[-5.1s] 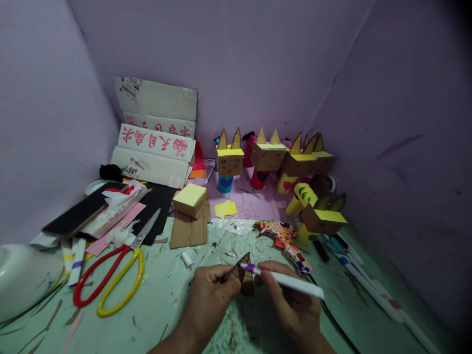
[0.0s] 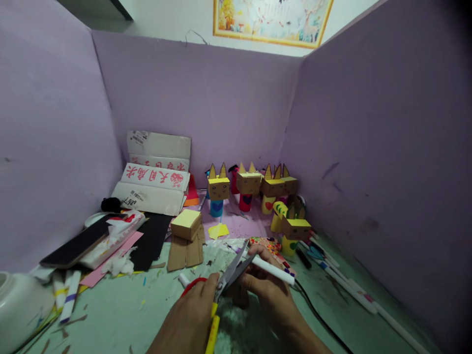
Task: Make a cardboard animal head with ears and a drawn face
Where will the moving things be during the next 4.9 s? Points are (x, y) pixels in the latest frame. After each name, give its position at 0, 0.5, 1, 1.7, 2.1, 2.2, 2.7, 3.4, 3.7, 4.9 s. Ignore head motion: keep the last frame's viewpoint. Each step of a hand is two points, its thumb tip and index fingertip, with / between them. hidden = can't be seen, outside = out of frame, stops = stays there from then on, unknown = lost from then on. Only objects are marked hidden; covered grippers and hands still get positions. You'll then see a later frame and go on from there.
scissors with red and yellow handles: (217, 297) (216, 299) (216, 300) (205, 287) (191, 281) (187, 278) (178, 275) (187, 272) (189, 274) (191, 280)
white marker with purple band: (271, 268) (270, 268) (268, 268) (234, 298) (243, 266) (248, 265) (238, 274) (238, 272) (227, 286) (227, 286)
triangular cardboard ear: (235, 282) (235, 285) (233, 285) (218, 296) (220, 296) (217, 291) (209, 285) (215, 299) (215, 301) (224, 286)
right hand: (236, 274)/(244, 257) (236, 276)/(243, 253) (237, 274)/(246, 254) (213, 317)/(223, 285) (230, 266)/(230, 265) (233, 264)/(234, 261) (244, 298)/(224, 274) (238, 300)/(223, 264) (239, 294)/(223, 266) (222, 295)/(226, 270)

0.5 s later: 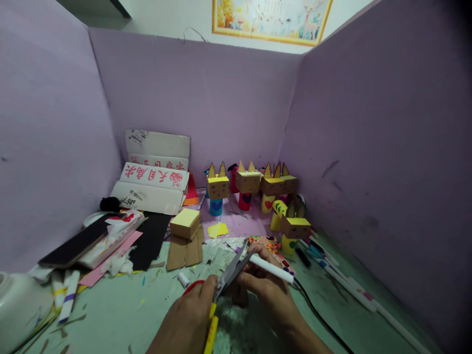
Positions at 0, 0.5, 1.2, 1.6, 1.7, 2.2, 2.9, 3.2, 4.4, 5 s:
scissors with red and yellow handles: (216, 298) (215, 299) (205, 287) (190, 280) (186, 277) (177, 274) (187, 271) (188, 273) (190, 280) (202, 289)
white marker with purple band: (269, 267) (267, 267) (233, 297) (242, 265) (247, 264) (237, 273) (237, 271) (226, 285) stops
triangular cardboard ear: (234, 284) (232, 285) (218, 295) (219, 295) (216, 290) (208, 284) (214, 298) (214, 300) (223, 285) (225, 278)
right hand: (235, 275)/(243, 252) (237, 274)/(245, 253) (212, 316)/(223, 285) (229, 265)/(229, 264) (232, 263)/(234, 260) (244, 297)/(224, 273) (237, 299)/(223, 263) (238, 293)/(222, 265) (221, 294)/(225, 269) (223, 280)/(227, 269)

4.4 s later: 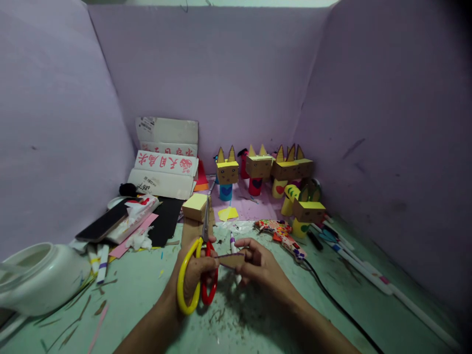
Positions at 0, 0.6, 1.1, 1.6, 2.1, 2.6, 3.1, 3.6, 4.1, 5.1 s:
scissors with red and yellow handles: (202, 256) (213, 264) (210, 265) (222, 273) (224, 272) (222, 272) (221, 275) (194, 254) (176, 262) (176, 261)
triangular cardboard ear: (232, 262) (234, 255) (252, 241) (254, 242) (251, 243) (253, 242) (254, 246) (252, 249) (271, 226) (256, 244)
triangular cardboard ear: (249, 271) (249, 271) (249, 271) (249, 271) (249, 271) (249, 271) (249, 271) (249, 271) (249, 271) (235, 243)
left hand: (218, 261)/(217, 240) (231, 272)/(229, 255) (213, 262)/(220, 246) (215, 291)/(225, 247) (215, 286)/(226, 247) (210, 279)/(228, 251) (209, 283)/(227, 259) (193, 256)/(199, 250) (174, 271)/(184, 252) (239, 240)/(233, 243)
right hand: (231, 269)/(235, 248) (233, 257)/(236, 247) (252, 243)/(249, 243) (252, 242)/(250, 245) (249, 246)/(248, 249) (249, 245)/(247, 252) (248, 245)/(251, 256) (250, 246)/(253, 246) (272, 229)/(272, 228) (259, 245)/(251, 241)

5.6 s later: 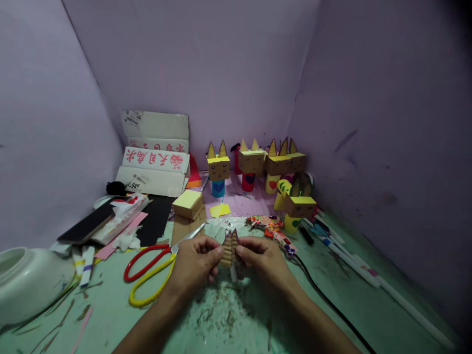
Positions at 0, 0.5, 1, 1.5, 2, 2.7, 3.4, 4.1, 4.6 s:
triangular cardboard ear: (235, 247) (232, 249) (231, 254) (236, 265) (233, 258) (223, 251) (230, 253) (229, 249) (225, 245)
triangular cardboard ear: (226, 252) (228, 252) (228, 257) (235, 267) (231, 261) (223, 253) (229, 256) (228, 251) (224, 247)
left hand: (229, 248)/(222, 252) (229, 249)/(223, 249) (231, 254)/(227, 257) (238, 263)/(238, 269) (225, 266)/(228, 275) (226, 253)/(221, 257) (232, 259)/(232, 261) (227, 245)/(219, 244) (223, 241)/(216, 239)
right hand: (233, 249)/(230, 248) (231, 250)/(225, 249) (231, 254)/(227, 254) (232, 253)/(239, 255) (232, 263)/(233, 258) (238, 270)/(225, 278) (232, 261)/(236, 255) (232, 262)/(225, 253) (228, 263)/(220, 248)

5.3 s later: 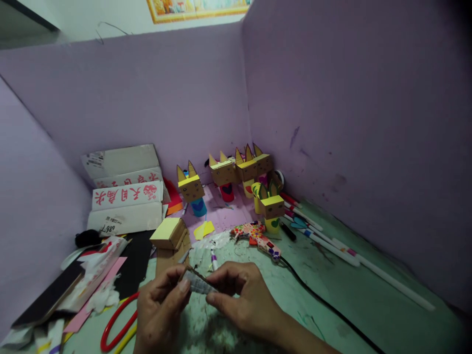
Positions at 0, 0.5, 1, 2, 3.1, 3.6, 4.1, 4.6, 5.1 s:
triangular cardboard ear: (198, 280) (202, 280) (208, 278) (212, 289) (200, 283) (208, 281) stops
triangular cardboard ear: (197, 283) (201, 283) (209, 281) (212, 292) (199, 286) (193, 280) (200, 291) (207, 284) (208, 284)
left hand: (192, 277)/(188, 272) (194, 278)/(190, 273) (209, 282)/(211, 280) (197, 287)/(198, 290) (196, 289)/(195, 293) (188, 283)/(184, 282) (202, 292)/(203, 288) (207, 298)/(209, 302) (208, 301)/(212, 304)
right hand: (206, 297)/(202, 290) (209, 303)/(207, 290) (204, 291)/(215, 283) (210, 293)/(210, 293) (198, 290)/(201, 284) (208, 269)/(217, 271) (205, 275)/(224, 278) (204, 291)/(214, 275) (203, 285)/(208, 297)

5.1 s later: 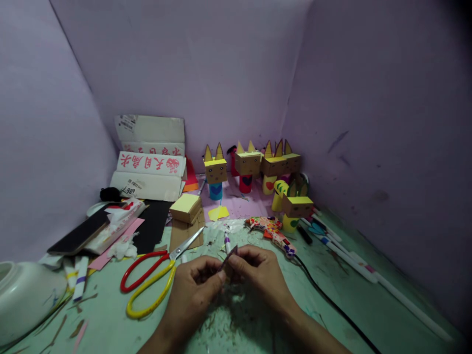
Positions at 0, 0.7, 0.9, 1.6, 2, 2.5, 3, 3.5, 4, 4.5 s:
triangular cardboard ear: (229, 257) (230, 257) (230, 257) (230, 257) (230, 262) (236, 260) (228, 258) (221, 260) (222, 276) (232, 258)
triangular cardboard ear: (229, 259) (230, 259) (230, 259) (230, 259) (230, 264) (236, 262) (228, 260) (222, 262) (222, 278) (232, 260)
left hand: (229, 273)/(230, 276) (228, 273)/(227, 275) (228, 273)/(228, 276) (228, 271)/(228, 276) (226, 273)/(223, 279) (219, 267)/(218, 256) (224, 271)/(221, 270) (218, 267)/(216, 265) (221, 284)/(219, 283) (150, 293)/(168, 261)
right hand: (226, 259)/(229, 270) (226, 261)/(228, 271) (226, 259)/(228, 271) (228, 259)/(228, 270) (221, 278)/(226, 275) (241, 261)/(244, 260) (225, 264)/(227, 263) (230, 260)/(228, 262) (215, 287)/(224, 282) (232, 265)/(234, 264)

